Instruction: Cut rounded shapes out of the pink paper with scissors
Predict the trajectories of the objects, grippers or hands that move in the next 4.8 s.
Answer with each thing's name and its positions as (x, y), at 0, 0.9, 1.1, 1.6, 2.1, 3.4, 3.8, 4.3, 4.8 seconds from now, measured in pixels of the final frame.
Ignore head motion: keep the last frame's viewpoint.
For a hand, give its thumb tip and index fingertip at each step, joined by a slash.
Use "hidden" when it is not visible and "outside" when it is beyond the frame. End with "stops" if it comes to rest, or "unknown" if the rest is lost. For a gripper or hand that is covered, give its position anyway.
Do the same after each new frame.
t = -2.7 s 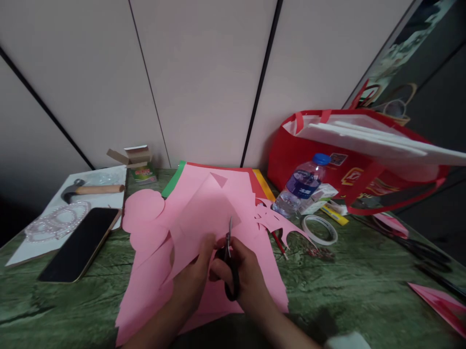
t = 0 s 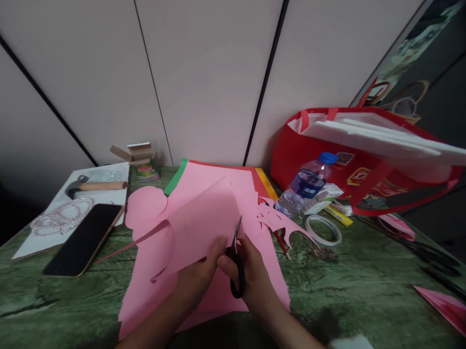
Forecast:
left hand: (219, 238)/(215, 242) (221, 238)/(221, 242) (221, 238)/(225, 253) (222, 237)/(224, 257) (218, 236)/(225, 252) (225, 239)/(227, 248) (221, 238)/(230, 252) (220, 237)/(223, 256) (221, 238)/(221, 241)
right hand: (215, 260)/(235, 253) (214, 260)/(224, 250) (214, 260)/(224, 252) (214, 257)/(222, 253) (212, 259)/(220, 251) (215, 257)/(229, 250) (214, 258)/(231, 250) (213, 257)/(224, 247) (212, 265)/(225, 241)

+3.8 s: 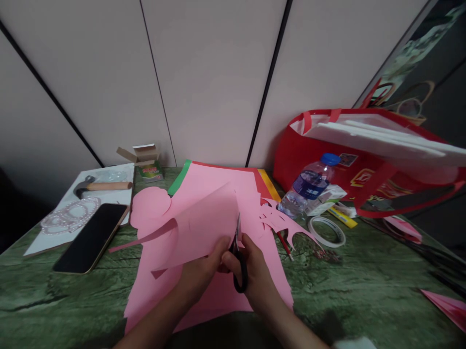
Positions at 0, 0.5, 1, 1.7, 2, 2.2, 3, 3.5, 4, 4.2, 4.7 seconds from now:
left hand: (225, 237)/(233, 251) (224, 236)/(226, 255) (225, 237)/(224, 240) (228, 238)/(229, 245) (228, 238)/(228, 242) (228, 238)/(229, 244) (223, 236)/(223, 247) (221, 234)/(219, 247) (219, 231)/(220, 243) (223, 233)/(221, 239) (224, 235)/(223, 234)
right hand: (218, 256)/(235, 249) (217, 255)/(228, 246) (216, 263)/(228, 241) (217, 261)/(229, 241) (217, 258)/(228, 240) (217, 257)/(229, 240) (218, 254)/(228, 239) (219, 251)/(229, 240) (218, 256)/(228, 242) (217, 259)/(229, 239) (218, 259)/(229, 236)

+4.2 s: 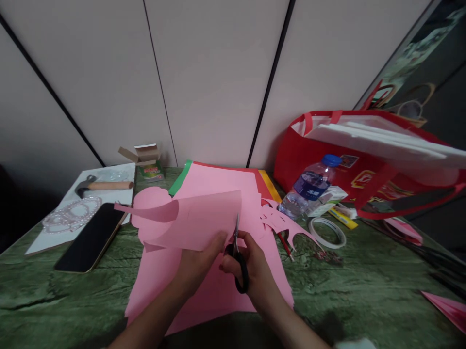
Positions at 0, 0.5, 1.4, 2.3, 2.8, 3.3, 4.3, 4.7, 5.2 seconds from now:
left hand: (224, 233)/(222, 239) (226, 235)/(225, 234) (222, 234)/(219, 243) (219, 231)/(218, 237) (217, 228)/(213, 220) (219, 231)/(214, 221) (218, 230)/(216, 223) (216, 229)/(214, 220) (226, 241)/(228, 253)

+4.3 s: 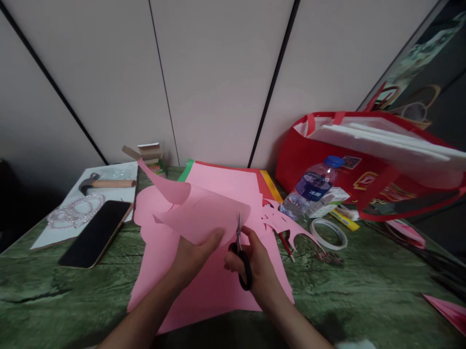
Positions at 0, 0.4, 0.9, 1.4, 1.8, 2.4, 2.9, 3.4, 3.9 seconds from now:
left hand: (219, 228)/(217, 222) (217, 227)/(216, 219) (227, 239)/(229, 251) (220, 233)/(220, 232) (220, 232)/(219, 224) (220, 231)/(219, 224) (219, 229)/(219, 230) (217, 228)/(215, 222) (214, 226)/(213, 222)

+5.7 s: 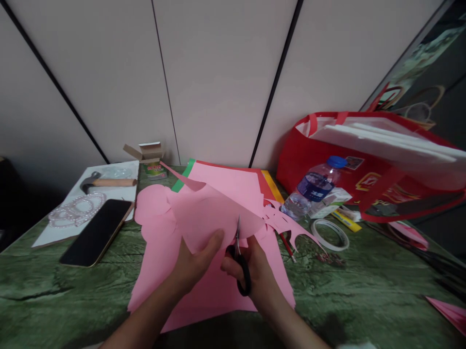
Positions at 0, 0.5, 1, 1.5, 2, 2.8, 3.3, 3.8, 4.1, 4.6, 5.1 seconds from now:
left hand: (219, 228)/(215, 216) (221, 230)/(218, 213) (220, 230)/(219, 218) (219, 230)/(220, 225) (218, 228)/(218, 223) (214, 224)/(214, 220) (221, 232)/(222, 229) (223, 233)/(224, 227) (224, 233)/(222, 225) (221, 233)/(217, 226) (220, 232)/(218, 225)
right hand: (220, 260)/(233, 237) (219, 260)/(232, 230) (219, 259)/(233, 228) (220, 256)/(232, 232) (221, 257)/(233, 238) (221, 256)/(233, 241) (216, 265)/(227, 260) (216, 267)/(231, 268) (215, 268)/(231, 265) (216, 265)/(224, 246) (215, 262)/(224, 242)

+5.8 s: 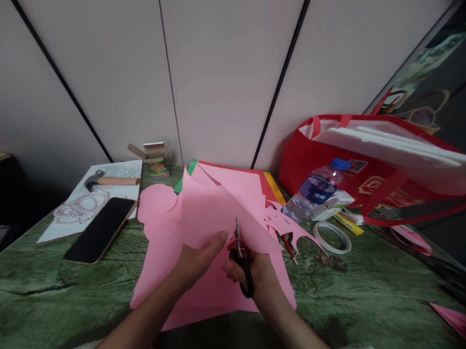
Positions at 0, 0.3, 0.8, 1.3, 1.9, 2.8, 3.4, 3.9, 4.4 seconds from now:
black-handled scissors: (240, 255) (240, 255) (230, 257) (236, 254) (241, 252) stops
left hand: (222, 230)/(217, 228) (226, 230)/(224, 227) (218, 225)/(215, 221) (224, 230)/(222, 237) (230, 234)/(227, 248) (228, 235)/(224, 249) (231, 235)/(225, 249) (231, 235)/(224, 250) (229, 235)/(221, 251)
right hand: (218, 265)/(232, 248) (220, 264)/(232, 244) (217, 263)/(215, 259) (221, 261)/(221, 252) (225, 261)/(228, 254) (224, 261)/(227, 255) (225, 257)/(228, 257) (224, 257)/(228, 257) (223, 262)/(227, 257)

